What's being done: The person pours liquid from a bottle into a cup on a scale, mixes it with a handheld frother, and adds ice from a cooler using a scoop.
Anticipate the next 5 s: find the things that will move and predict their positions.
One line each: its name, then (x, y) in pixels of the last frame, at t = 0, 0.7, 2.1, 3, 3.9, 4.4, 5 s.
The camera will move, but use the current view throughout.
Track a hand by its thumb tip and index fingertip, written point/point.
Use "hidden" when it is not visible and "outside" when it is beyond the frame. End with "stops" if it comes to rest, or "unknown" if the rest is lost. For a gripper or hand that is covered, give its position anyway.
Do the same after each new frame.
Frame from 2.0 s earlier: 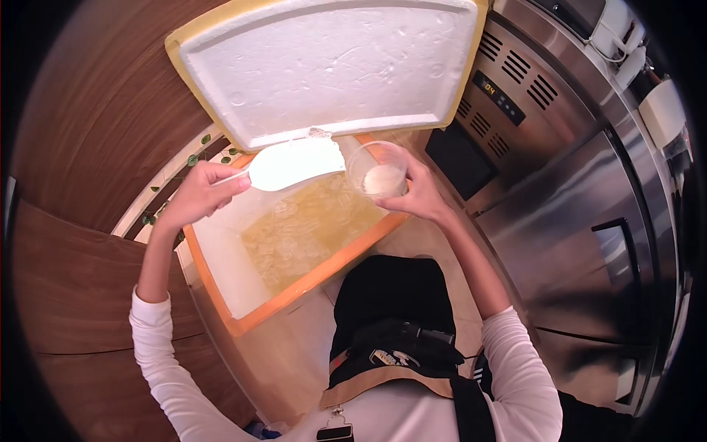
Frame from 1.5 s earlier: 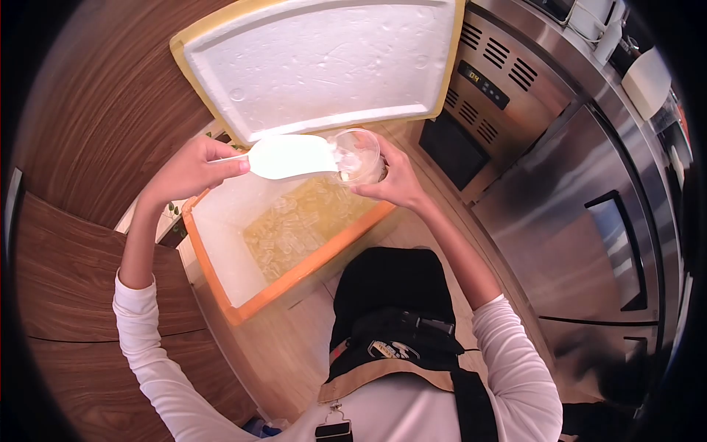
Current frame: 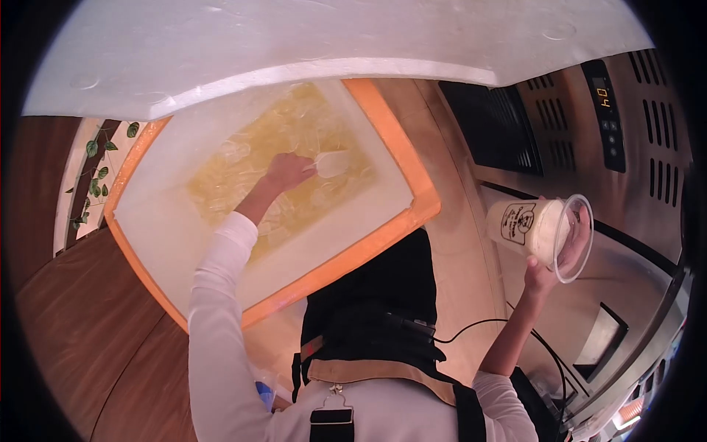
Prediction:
white plastic ice scoop: (328, 165) (335, 181) (313, 145) (340, 177) (349, 190) (337, 168) (334, 163)
clear plastic cup with logo: (538, 232) (537, 273) (534, 335) (527, 271) (521, 290) (530, 324) (532, 319)
left hand: (315, 170)/(309, 170) (310, 195)/(311, 193) (287, 180)/(287, 166) (321, 185)/(319, 175) (317, 211)/(320, 198) (316, 198)/(310, 189) (312, 189)/(308, 182)
right hand: (532, 258)/(580, 203) (508, 320)/(568, 253) (509, 360)/(571, 311) (517, 299)/(566, 251) (508, 319)/(562, 268) (506, 347)/(562, 300) (503, 337)/(559, 297)

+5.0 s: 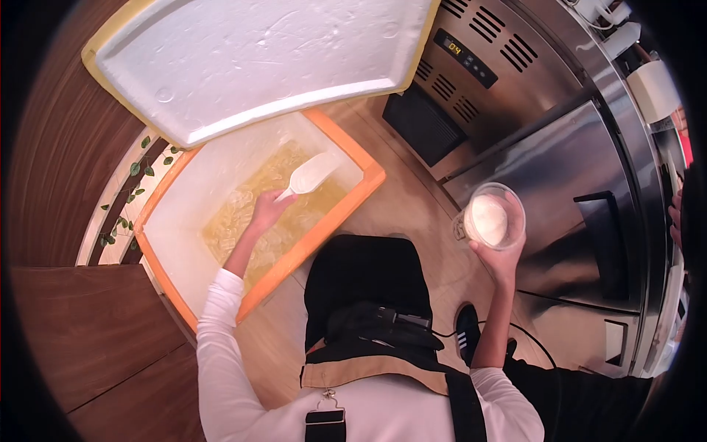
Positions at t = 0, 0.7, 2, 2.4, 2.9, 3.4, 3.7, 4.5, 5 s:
white plastic ice scoop: (309, 176) (266, 177) (247, 199) (316, 194) (326, 202) (307, 190) (301, 173) (305, 160) (275, 174)
clear plastic cup with logo: (489, 219) (400, 174) (410, 184) (460, 176) (462, 175) (467, 188) (486, 213) (493, 222) (457, 199)
left hand: (296, 195)/(294, 195) (242, 211)/(245, 205) (229, 208)/(221, 196) (312, 202)/(303, 198) (316, 213)/(312, 214) (295, 209)/(293, 211) (290, 193)/(285, 193) (298, 171)/(284, 169) (260, 201)/(262, 199)
right hand: (469, 243)/(506, 192) (388, 201)/(412, 144) (392, 213)/(428, 149) (450, 193)/(490, 154) (458, 186)/(492, 155) (458, 204)/(497, 167) (476, 230)/(515, 189) (479, 239)/(517, 200) (437, 225)/(471, 175)

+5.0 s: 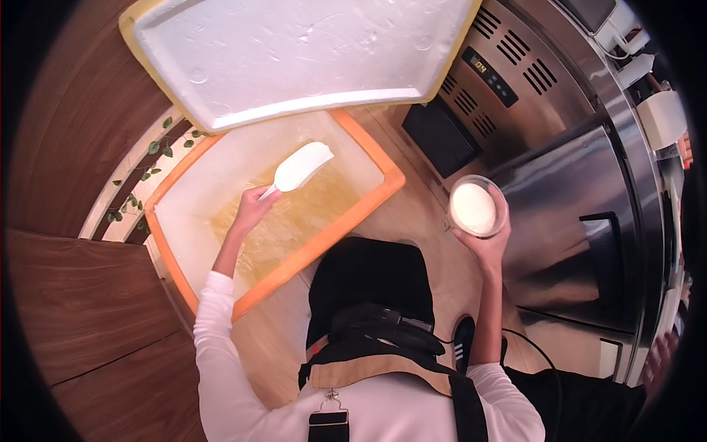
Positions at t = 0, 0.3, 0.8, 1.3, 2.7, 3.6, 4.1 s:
white plastic ice scoop: (299, 168) (269, 161) (279, 202) (264, 204) (344, 230) hidden hidden
clear plastic cup with logo: (475, 207) (396, 172) (379, 172) (419, 171) hidden hidden hidden
yellow and white foam cooler lid: (304, 51) (304, 51) (304, 51) (304, 51) (247, 256) (244, 206) (250, 209)
left hand: (280, 193)/(281, 192) (230, 188)/(230, 185) (223, 199)/(217, 190) (230, 217)/(227, 215) (183, 334)/(159, 330) (285, 280)/(276, 262) (198, 263)/(169, 256)
right hand: (454, 230)/(489, 186) (383, 201)/(408, 144) (366, 204)/(388, 139) (404, 207)/(431, 135) unknown

